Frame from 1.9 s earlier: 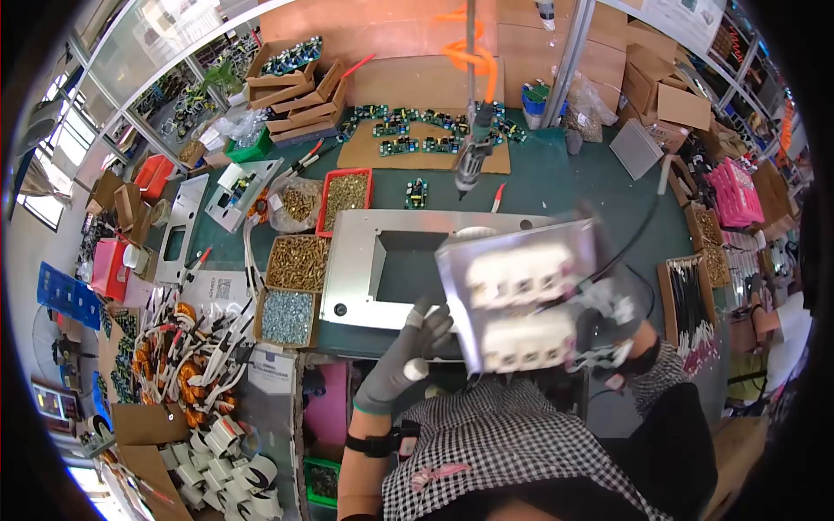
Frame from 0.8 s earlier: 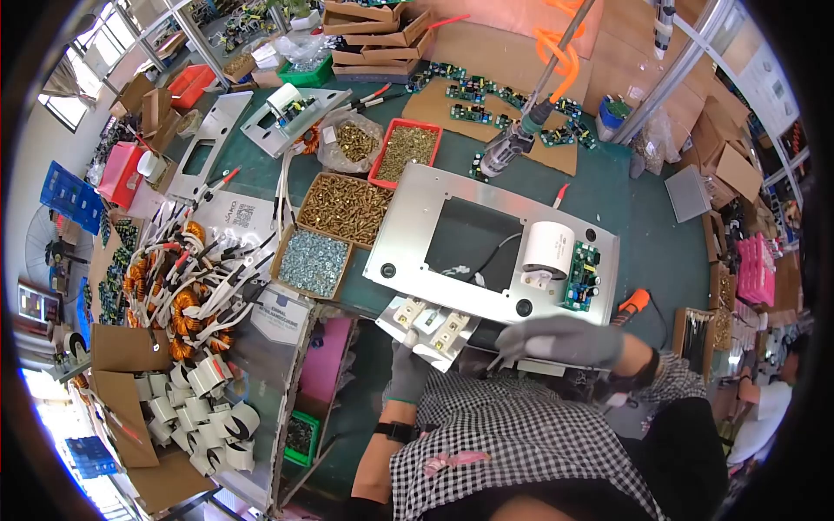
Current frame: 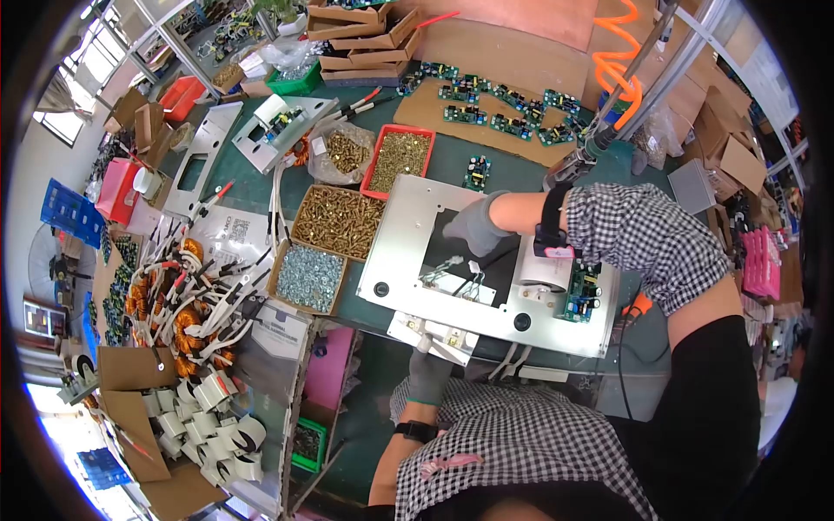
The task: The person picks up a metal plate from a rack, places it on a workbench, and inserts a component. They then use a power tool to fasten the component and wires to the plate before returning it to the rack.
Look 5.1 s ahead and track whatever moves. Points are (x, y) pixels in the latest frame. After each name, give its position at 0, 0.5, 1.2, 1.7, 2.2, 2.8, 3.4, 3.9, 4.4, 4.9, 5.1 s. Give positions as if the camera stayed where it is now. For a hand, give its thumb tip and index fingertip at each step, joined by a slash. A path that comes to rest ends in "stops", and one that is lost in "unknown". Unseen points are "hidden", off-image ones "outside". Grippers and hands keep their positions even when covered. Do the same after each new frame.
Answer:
heat sink with two white power modules and wires: (438, 326) (447, 303) (471, 274) stops
pneumatic screwdriver with orange coiled hose: (581, 155) (581, 155) (581, 155) (563, 48) (608, 81) (586, 202) (597, 247) (596, 250) (631, 233) (615, 257) (606, 264)
left hand: (427, 342)/(437, 317) (440, 333)/(452, 310) (356, 318)/(361, 316) (310, 211)/(319, 204) (345, 158)/(346, 146) (335, 147)/(343, 141) (373, 190)/(387, 177) (397, 227)/(405, 218) (438, 250)/(447, 241) (464, 302)/(476, 290) (457, 305)/(474, 297)
right hand: (480, 252)/(464, 243) (463, 257)/(457, 254) (566, 177)/(550, 142) (573, 56)/(573, 40) (597, 91)/(577, 71) (512, 205)/(512, 171) (529, 271)/(528, 223) (513, 278)/(522, 221) (574, 261)/(575, 187) (570, 292)/(574, 236) (570, 301)/(562, 245)

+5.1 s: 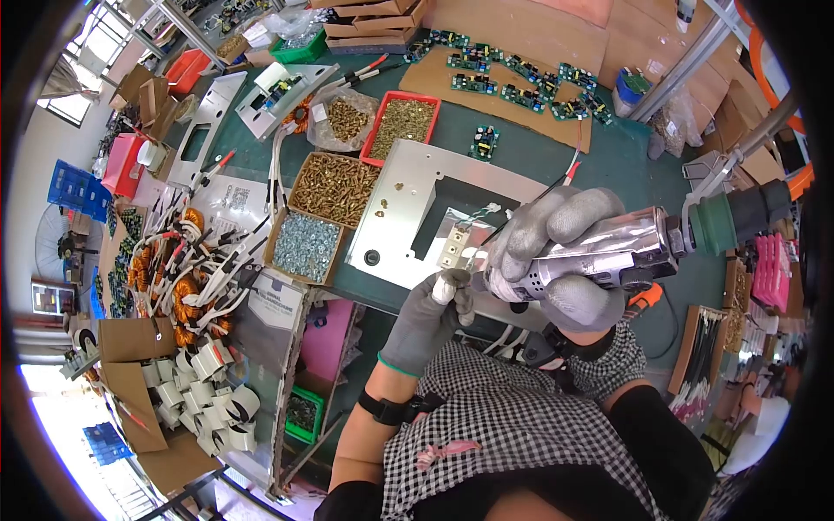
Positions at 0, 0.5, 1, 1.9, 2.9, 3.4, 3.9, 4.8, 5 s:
pneumatic screwdriver with orange coiled hose: (612, 250) (577, 256) (569, 244) (646, 218) (628, 151) (607, 156) (603, 155) (597, 158) (591, 159)
left hand: (445, 283)/(466, 275) (429, 278)/(454, 288) (424, 271)/(451, 294) (450, 296)/(448, 280) (449, 309)/(446, 298) (458, 298)/(451, 287) (453, 297)/(448, 288) stops
right hand: (563, 293)/(558, 222) (519, 294)/(515, 235) (509, 281)/(508, 221) (597, 233)/(614, 183) (580, 155)/(590, 121) (563, 156)/(575, 131) (561, 156)/(572, 129) (555, 158)/(571, 131) (553, 161)/(565, 134)

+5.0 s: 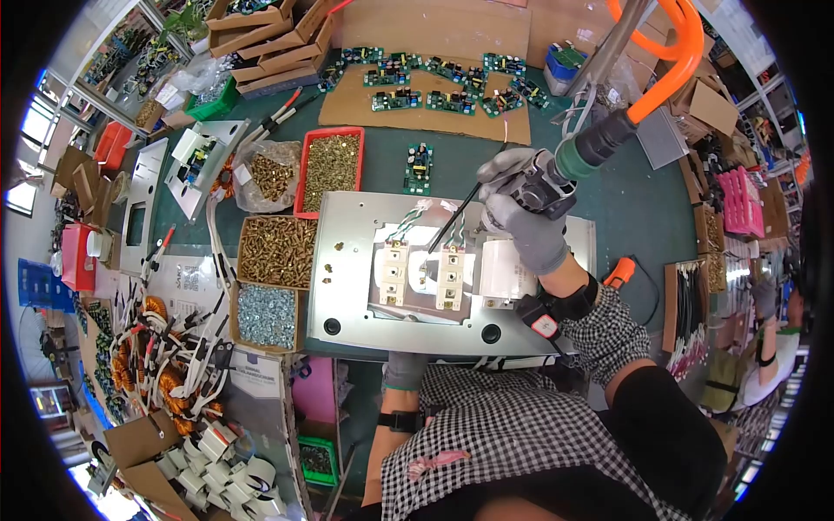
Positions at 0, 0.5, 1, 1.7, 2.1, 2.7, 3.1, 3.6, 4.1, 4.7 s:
heat sink with two white power modules and wires: (422, 275) (423, 275) (409, 279) (409, 279) (409, 279) (409, 256) (414, 258) (421, 262) (429, 265) (429, 265)
pneumatic screwdriver with orange coiled hose: (540, 185) (531, 194) (580, 260) (459, 368) (448, 381) (397, 324) (366, 309) (362, 322) (381, 315) (383, 239)
left hand: (420, 330)/(417, 321) (420, 333)/(417, 321) (320, 301)/(309, 290) (364, 352)/(383, 336) (346, 361)/(397, 365) (382, 318)/(394, 304) (388, 322)/(394, 307) (374, 317)/(387, 302) (309, 283)/(301, 270) (321, 267)/(353, 261)
right hand: (497, 200)/(506, 166) (490, 208)/(497, 170) (540, 300)/(526, 220) (420, 405)/(384, 343) (412, 408)/(376, 359) (359, 344)/(338, 313) (336, 335)/(320, 298) (327, 343)/(314, 322) (338, 339)/(327, 277) (332, 276)/(327, 205)

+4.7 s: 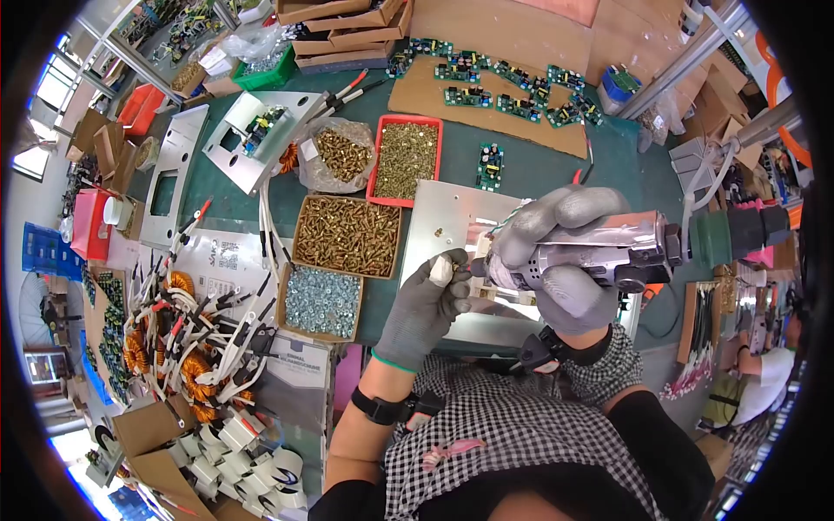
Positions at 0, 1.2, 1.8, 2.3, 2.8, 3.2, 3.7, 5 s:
silver metal plate with cutout, capacitor and circuit board: (508, 274) (508, 274) (508, 274) (508, 274) (508, 274) (508, 274) (508, 274) (528, 263)
heat sink with two white power modules and wires: (493, 271) (493, 271) (493, 271) (493, 271) (493, 271) (493, 271) (493, 271) (516, 260)
pneumatic screwdriver with orange coiled hose: (619, 251) (567, 173) (645, 198) (729, 258) (704, 293) (691, 312) (665, 316) (637, 155)
left hand: (438, 260)/(463, 256) (421, 227)/(418, 217) (440, 241)/(444, 234) (514, 263)/(525, 267) (526, 274)/(536, 283) (546, 340)/(548, 348) (510, 338)/(521, 333) (505, 330)/(518, 319)
right hand: (545, 276)/(568, 214) (516, 183)/(533, 141) (601, 200)/(617, 176) (667, 259)/(687, 204) (621, 300)/(653, 248) (620, 322)/(651, 281) (594, 328)/(621, 301) (618, 168)/(617, 149)

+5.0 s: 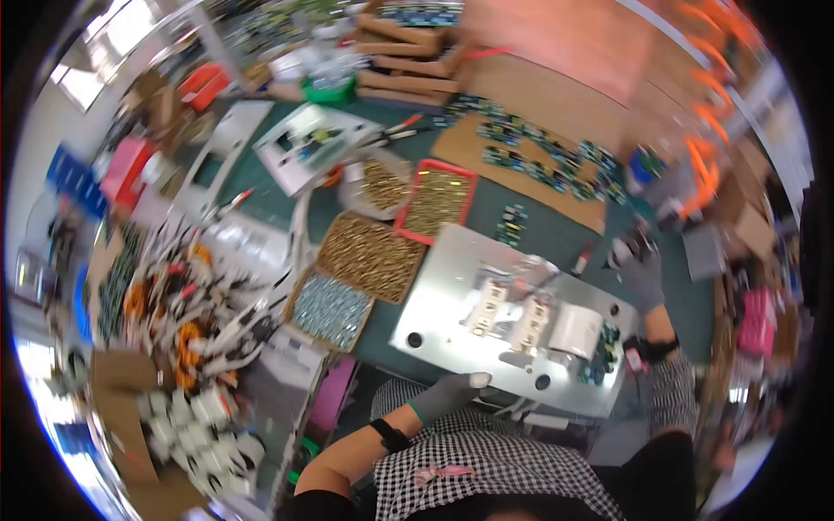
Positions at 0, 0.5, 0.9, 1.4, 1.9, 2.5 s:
silver metal plate with cutout, capacitor and circuit board: (519, 322) (495, 353) (290, 486) hidden hidden hidden
heat sink with two white power modules and wires: (509, 317) (485, 352) (289, 483) hidden hidden hidden
pneumatic screwdriver with orange coiled hose: (636, 242) (597, 203) hidden hidden hidden hidden
left hand: (483, 375)/(499, 369) (446, 419)/(456, 412) outside/(272, 513) unknown
right hand: (618, 251)/(621, 233) (601, 353)/(601, 334) outside unknown

